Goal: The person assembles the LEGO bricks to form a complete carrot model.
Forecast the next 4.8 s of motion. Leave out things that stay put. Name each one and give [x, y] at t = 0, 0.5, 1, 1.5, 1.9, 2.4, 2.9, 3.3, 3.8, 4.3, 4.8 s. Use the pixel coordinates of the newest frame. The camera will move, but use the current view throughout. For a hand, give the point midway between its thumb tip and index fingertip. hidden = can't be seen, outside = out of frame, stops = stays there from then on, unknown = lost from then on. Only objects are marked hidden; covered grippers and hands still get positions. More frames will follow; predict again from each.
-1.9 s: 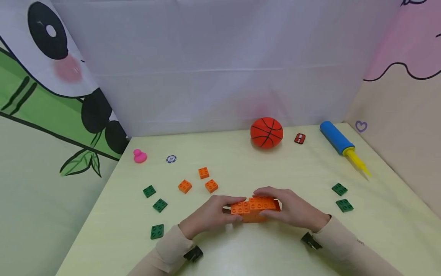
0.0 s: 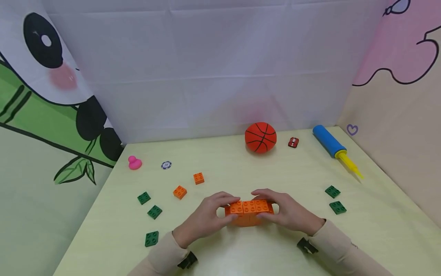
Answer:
small orange LEGO brick: [180, 192] [180, 192] [180, 192] [181, 191] [181, 191] [216, 190] [250, 201] [253, 200] stops
left hand: [234, 206] [235, 207] [234, 207] [187, 187] [178, 191] [214, 189] [249, 199] [252, 200] [254, 201] [254, 202] [214, 179]

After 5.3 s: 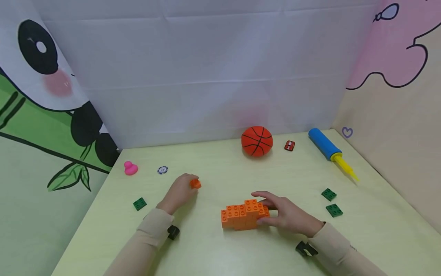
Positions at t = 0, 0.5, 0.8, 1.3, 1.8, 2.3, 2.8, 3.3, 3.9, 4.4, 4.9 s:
small orange LEGO brick: [196, 183] [205, 188] [228, 200] [238, 207] stops
green square LEGO plate: [150, 217] [150, 217] [150, 217] [150, 217] [150, 217] [150, 217] [150, 217] [154, 215] [218, 203] [232, 207] [232, 207]
left hand: [193, 184] [203, 187] [225, 198] [236, 207] [236, 209] [198, 208] [148, 216] [154, 214] [215, 203] [228, 207] [229, 207]

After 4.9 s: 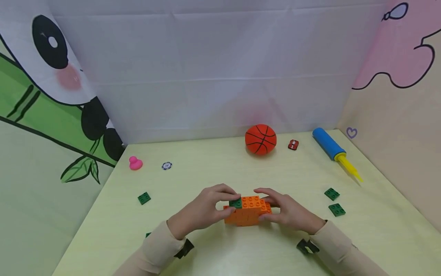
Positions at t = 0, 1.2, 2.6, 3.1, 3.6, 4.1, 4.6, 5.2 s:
green square LEGO plate: [147, 235] [151, 237] [246, 198] stops
green square LEGO plate: [336, 209] [336, 209] [336, 209] [336, 209] [336, 209] [336, 209] [337, 211] [306, 198]
left hand: [232, 203] [153, 235] [244, 199] [245, 200] [244, 199] [235, 199] stops
right hand: [250, 202] [250, 202] [249, 202] [250, 202] [249, 202] [274, 198] [324, 210] [293, 195]

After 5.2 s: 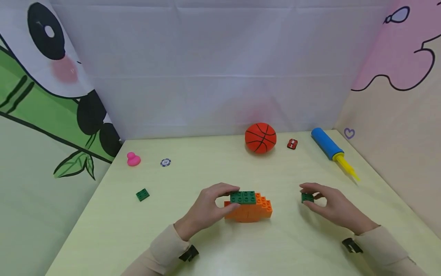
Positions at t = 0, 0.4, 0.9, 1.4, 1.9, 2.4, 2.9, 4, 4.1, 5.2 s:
green square LEGO plate: [307, 197] [264, 195] [262, 196] [260, 196] [261, 196] [261, 196] [260, 196] [258, 196] stops
green square LEGO plate: [331, 193] [331, 193] [331, 193] [331, 193] [331, 193] [339, 199] [343, 200] [267, 194] stops
left hand: [235, 197] [235, 197] [234, 197] [235, 197] [235, 197] [235, 196] [235, 196] [235, 197] [235, 196] [146, 188]
right hand: [294, 194] [253, 193] [250, 192] [271, 184] [317, 190] [318, 194] [328, 194] [258, 189] stops

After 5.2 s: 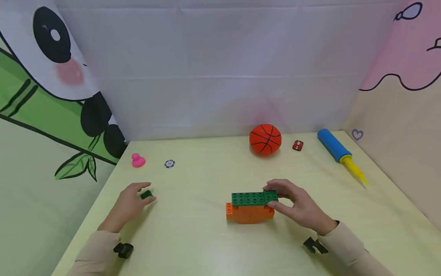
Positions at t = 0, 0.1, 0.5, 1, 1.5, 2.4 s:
green square LEGO plate: [146, 195] [146, 195] [163, 192] [226, 193] [232, 198] [232, 197]
left hand: [149, 190] [145, 193] [161, 191] [221, 192] [232, 198] [230, 196]

